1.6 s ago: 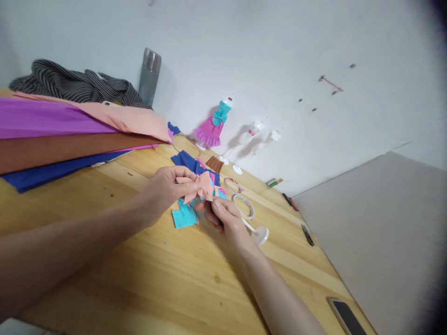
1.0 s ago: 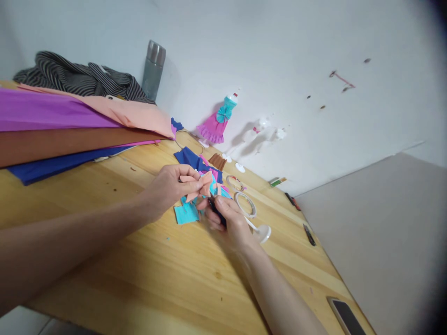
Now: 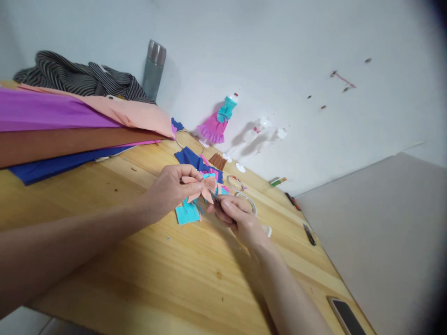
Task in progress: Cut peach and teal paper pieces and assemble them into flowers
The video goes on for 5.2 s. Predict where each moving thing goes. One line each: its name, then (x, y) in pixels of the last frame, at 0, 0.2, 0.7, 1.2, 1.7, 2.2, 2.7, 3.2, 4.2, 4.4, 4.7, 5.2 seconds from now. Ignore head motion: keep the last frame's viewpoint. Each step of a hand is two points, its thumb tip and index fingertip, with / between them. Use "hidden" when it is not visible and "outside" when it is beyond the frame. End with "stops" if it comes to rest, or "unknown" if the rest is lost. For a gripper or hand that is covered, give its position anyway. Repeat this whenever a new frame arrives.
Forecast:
small dark blue thread snips: (220, 202) (219, 203) (213, 206) (209, 214) (207, 210) (206, 211) (209, 210) (210, 210) (206, 216) stops
left hand: (208, 186)/(205, 186) (209, 185)/(206, 185) (207, 186)/(205, 182) (204, 190)/(204, 179) (201, 190)/(201, 182) (199, 190)/(201, 185) (206, 187)/(205, 190) (205, 191)/(205, 188) (203, 190)/(201, 184) stops
right hand: (221, 200)/(212, 217) (220, 199)/(210, 216) (211, 198)/(200, 212) (210, 197)/(198, 212) (206, 202)/(196, 211) (206, 201)/(197, 213) (211, 202)/(200, 213) (213, 200)/(200, 212) (206, 203)/(201, 211) (206, 204)/(201, 213) (207, 204)/(199, 211) (206, 205)/(201, 217)

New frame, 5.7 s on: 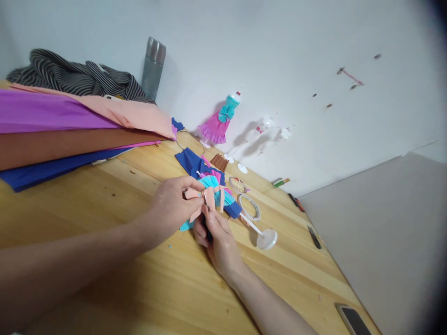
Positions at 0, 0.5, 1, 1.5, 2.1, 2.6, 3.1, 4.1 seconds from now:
small dark blue thread snips: (206, 221) (207, 220) (208, 221) (208, 220) (212, 211) (210, 215) (210, 221) (233, 209)
left hand: (202, 199)/(204, 192) (202, 200)/(204, 190) (203, 201)/(205, 191) (203, 199)/(205, 192) (209, 196)/(207, 191) (207, 194)/(208, 190) (208, 199)/(203, 198) (210, 207)/(208, 209)
right hand: (206, 211)/(201, 222) (208, 210)/(202, 220) (210, 212)/(205, 224) (210, 212)/(205, 226) (212, 205)/(209, 221) (210, 202)/(205, 225) (211, 210)/(208, 229) (212, 207)/(216, 219)

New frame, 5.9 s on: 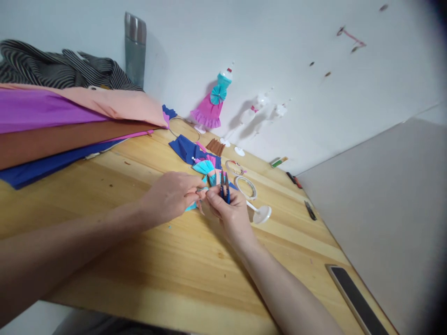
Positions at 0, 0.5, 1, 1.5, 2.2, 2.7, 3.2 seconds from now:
peach paper flower cutout: (200, 195) (198, 196) (197, 195) (199, 195) (195, 204) (197, 199) (199, 192)
small dark blue thread snips: (225, 189) (217, 199) (221, 189) (224, 187) (216, 195) (230, 193) (226, 184)
right hand: (207, 191)/(207, 199) (198, 199)/(200, 202) (202, 193)/(210, 202) (203, 192)/(213, 203) (199, 200)/(209, 209) (208, 193)/(207, 200) (211, 189)/(206, 185)

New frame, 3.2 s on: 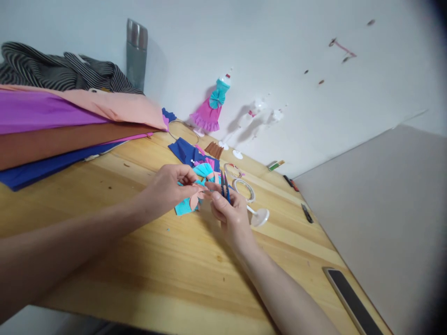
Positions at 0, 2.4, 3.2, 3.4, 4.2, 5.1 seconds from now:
peach paper flower cutout: (199, 195) (196, 183) stops
small dark blue thread snips: (226, 187) (207, 194) (205, 199) stops
left hand: (203, 188)/(195, 189) (198, 177)/(193, 177) (201, 184)/(198, 181) (200, 185)/(196, 181) (202, 177)/(201, 180) (200, 184)/(198, 179)
right hand: (211, 191)/(206, 188) (203, 196)/(200, 208) (205, 193)/(193, 208) (203, 195)/(198, 210) (206, 193)/(201, 207) (201, 195)/(197, 206)

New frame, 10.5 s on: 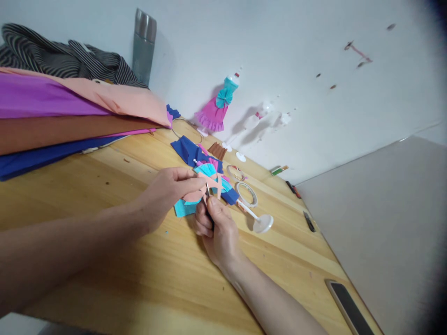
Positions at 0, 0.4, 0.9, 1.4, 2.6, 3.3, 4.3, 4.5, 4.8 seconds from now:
peach paper flower cutout: (202, 187) (200, 188) (201, 188) (203, 190) (197, 198) (197, 199) stops
left hand: (209, 181)/(203, 193) (206, 186)/(197, 194) (206, 185)/(201, 194) (209, 191)/(200, 200) (202, 192)/(200, 200) (204, 194)/(196, 203) stops

